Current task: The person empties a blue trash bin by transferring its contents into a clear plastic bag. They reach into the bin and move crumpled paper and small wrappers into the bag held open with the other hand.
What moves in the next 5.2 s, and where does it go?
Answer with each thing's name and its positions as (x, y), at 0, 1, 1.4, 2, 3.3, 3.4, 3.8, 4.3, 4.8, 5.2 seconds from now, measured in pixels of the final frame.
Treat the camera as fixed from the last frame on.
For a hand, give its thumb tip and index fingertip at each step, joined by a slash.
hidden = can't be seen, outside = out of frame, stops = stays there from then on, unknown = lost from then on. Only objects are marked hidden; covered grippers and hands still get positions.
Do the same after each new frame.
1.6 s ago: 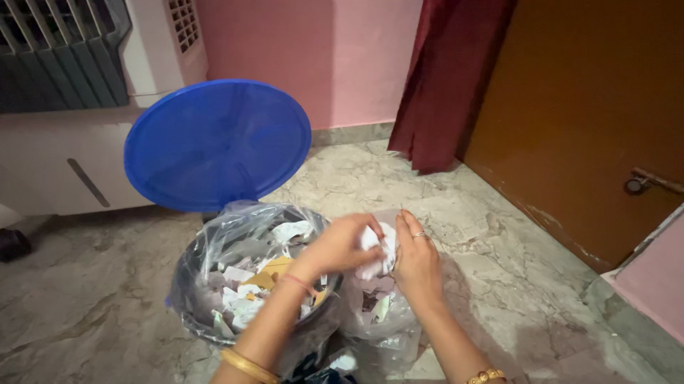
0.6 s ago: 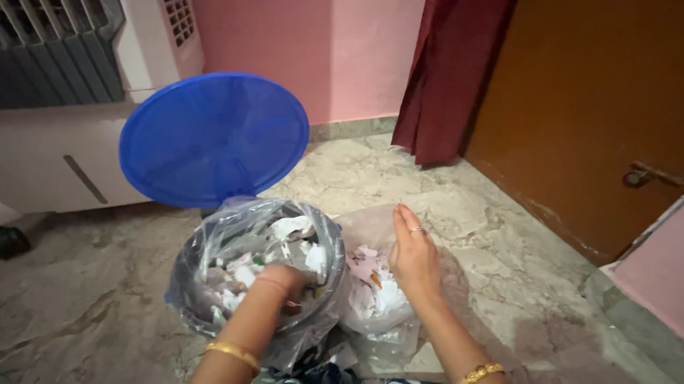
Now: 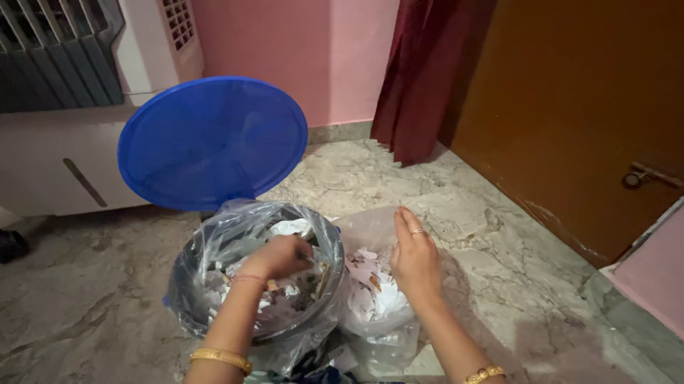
tan cardboard piece with paper scraps: (312, 279) (370, 301) stops
handful of mixed paper scraps: hidden hidden hidden (302, 286) (369, 272) stops
handful of white paper scraps: hidden hidden hidden hidden hidden hidden hidden hidden (308, 251) (353, 229)
left hand: (309, 267)/(311, 259) (364, 240)/(363, 228) (304, 295)/(300, 282) (309, 287)/(308, 279) (354, 248)/(358, 225) (336, 251)/(340, 232) (289, 308)/(319, 287) (296, 307)/(296, 304) (302, 254)/(308, 245) (339, 232)/(342, 224)

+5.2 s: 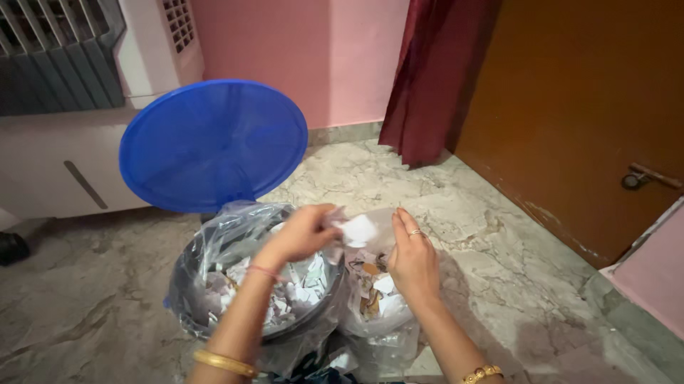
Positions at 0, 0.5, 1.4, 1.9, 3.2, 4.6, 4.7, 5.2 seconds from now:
handful of white paper scraps: (353, 230) (372, 284) (372, 284) (372, 284) (372, 284) hidden hidden hidden
yellow-brown cardboard scrap: hidden hidden hidden hidden hidden (369, 266) (371, 258) (373, 250)
left hand: (339, 234)/(341, 225) (350, 247)/(350, 240) (286, 284)/(291, 283) (290, 251)/(288, 250) (308, 278)/(305, 278) (364, 259)/(366, 244) (357, 253)/(359, 239) (310, 309)/(321, 287)

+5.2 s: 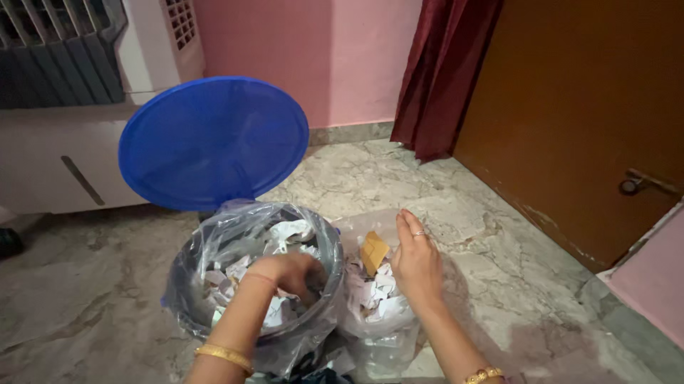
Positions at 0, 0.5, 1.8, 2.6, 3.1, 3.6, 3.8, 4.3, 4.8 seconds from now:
pale pink paper scraps: hidden hidden hidden hidden hidden (305, 270) (312, 243) (377, 275) (374, 278)
left hand: (310, 309)/(321, 287) (296, 306)/(293, 294) (365, 254)/(368, 235) (300, 304)/(313, 282) (298, 308)/(308, 294) (308, 258)/(306, 256) (305, 234)/(305, 229) (370, 262)/(374, 246) (290, 297)/(288, 281)

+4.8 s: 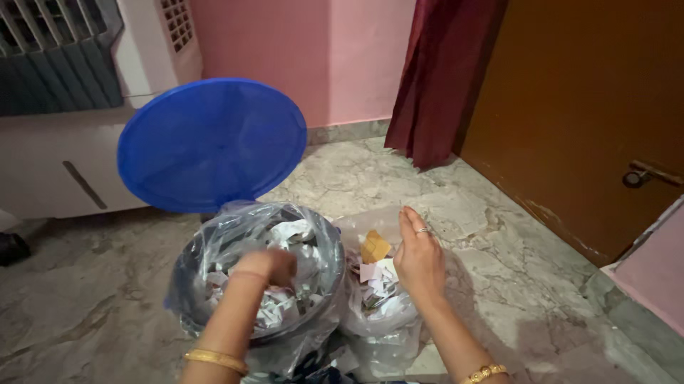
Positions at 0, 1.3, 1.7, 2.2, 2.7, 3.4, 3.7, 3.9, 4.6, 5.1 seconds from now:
bunch of torn white paper: hidden (302, 280) (341, 234) (376, 273) (375, 282) (375, 282) (375, 282) (375, 282) hidden hidden
bunch of white and pink paper scraps: hidden hidden hidden hidden hidden hidden (298, 284) (302, 255) (371, 268) (373, 278)
left hand: (290, 295)/(289, 279) (306, 261)/(297, 261) (333, 210)/(325, 217) (377, 252)/(379, 233) (312, 239)/(308, 235) (304, 306)/(308, 288) (299, 294)/(300, 275) (302, 260)/(305, 250) (374, 251)/(359, 213) (296, 305)/(294, 282)

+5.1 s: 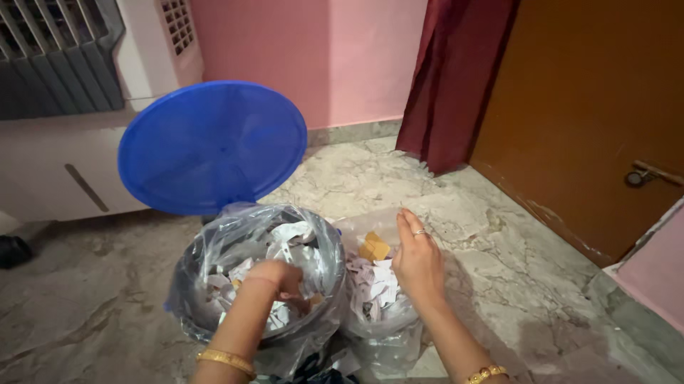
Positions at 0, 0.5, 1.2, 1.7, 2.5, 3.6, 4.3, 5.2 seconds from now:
yellow wrapper with white scraps: hidden hidden (312, 290) (308, 277) (311, 229) hidden hidden hidden
left hand: (298, 308)/(296, 284) (288, 318)/(286, 316) (310, 280)/(299, 269) (311, 276)/(310, 263) (304, 207)/(295, 213) (370, 292)/(376, 283) (352, 268)/(347, 255) (328, 229)/(313, 222)
right hand: (405, 245)/(401, 217) (409, 244)/(402, 216) (408, 244)/(401, 217) (406, 244)/(401, 218) (405, 244)/(401, 217) (441, 235)/(445, 205) (430, 235)/(433, 196) (418, 250)/(415, 225)

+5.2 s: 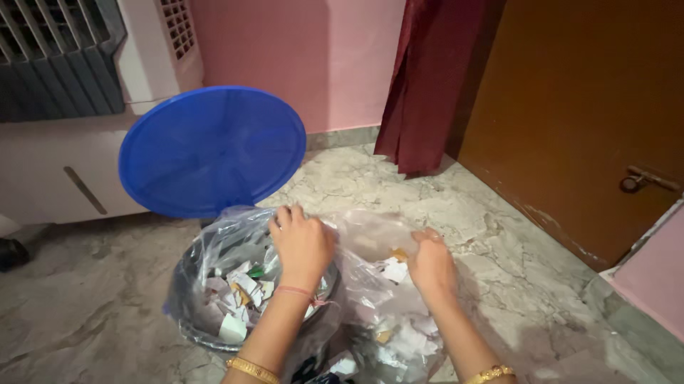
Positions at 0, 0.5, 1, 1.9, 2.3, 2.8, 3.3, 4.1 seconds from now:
left hand: (327, 233)/(313, 226) (358, 309)/(359, 264) (348, 267)/(343, 250) (384, 264)/(382, 258) (352, 240)/(350, 215) (351, 255)/(320, 209) (309, 309)/(299, 287) (308, 304)/(311, 280)
right hand: (417, 254)/(414, 229) (416, 274)/(415, 244) (402, 250)/(382, 219) (407, 256)/(401, 217) (428, 268)/(402, 217) (425, 271)/(404, 229) (390, 262)/(409, 220) (395, 262)/(395, 250)

